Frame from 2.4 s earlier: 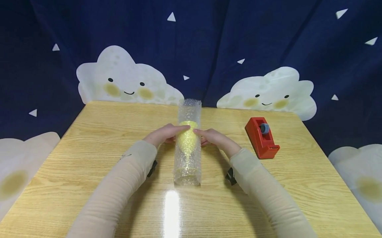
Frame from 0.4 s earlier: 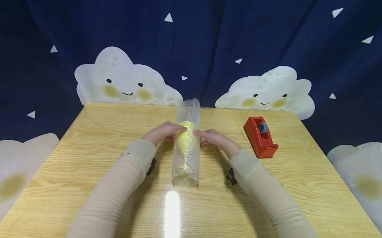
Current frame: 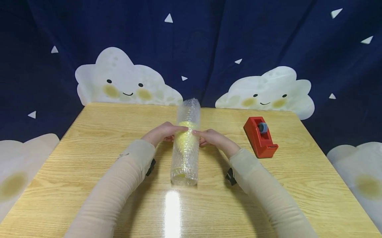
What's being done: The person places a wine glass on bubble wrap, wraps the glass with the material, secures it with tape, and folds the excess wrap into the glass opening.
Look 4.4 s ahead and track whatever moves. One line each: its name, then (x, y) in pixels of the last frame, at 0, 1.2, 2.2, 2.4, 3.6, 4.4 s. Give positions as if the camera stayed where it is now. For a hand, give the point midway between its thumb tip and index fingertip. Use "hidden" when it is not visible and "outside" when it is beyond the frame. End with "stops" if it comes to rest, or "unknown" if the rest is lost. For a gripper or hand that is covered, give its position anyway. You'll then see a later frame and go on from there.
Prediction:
left hand: (184, 131) (183, 132) (183, 130) (183, 127) (181, 129) (178, 127)

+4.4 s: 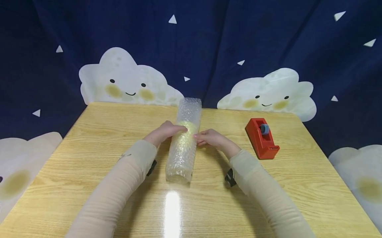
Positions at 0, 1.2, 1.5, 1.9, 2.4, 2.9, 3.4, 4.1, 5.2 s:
bubble wrap sheet: (183, 143) (185, 141) (185, 141) (184, 141) (186, 141) (188, 141) (190, 141) (192, 141) hidden
left hand: (180, 127) (182, 128) (184, 128) (183, 129) (185, 129) (187, 130) stops

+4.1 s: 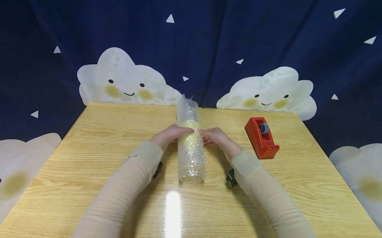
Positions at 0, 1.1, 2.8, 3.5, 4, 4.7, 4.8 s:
piece of clear tape: hidden hidden hidden (274, 144) (273, 148) (273, 151) (274, 153)

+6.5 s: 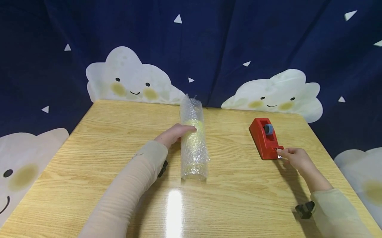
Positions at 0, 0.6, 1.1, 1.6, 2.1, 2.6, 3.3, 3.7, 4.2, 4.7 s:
piece of clear tape: (279, 155) (279, 156) (279, 156) (280, 161) (259, 156) (219, 125) (201, 123) (196, 124) (195, 127) (197, 127)
right hand: (279, 154) (279, 154) (279, 154) (282, 161) (257, 149) (221, 124) (202, 121) (199, 123) stops

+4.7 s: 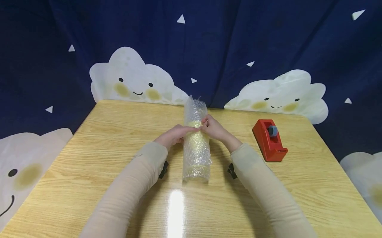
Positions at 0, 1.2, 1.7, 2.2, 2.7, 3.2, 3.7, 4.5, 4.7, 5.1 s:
right hand: (203, 126) (203, 126) (204, 127) (204, 127) (205, 127) (205, 127) (206, 129) (205, 134) stops

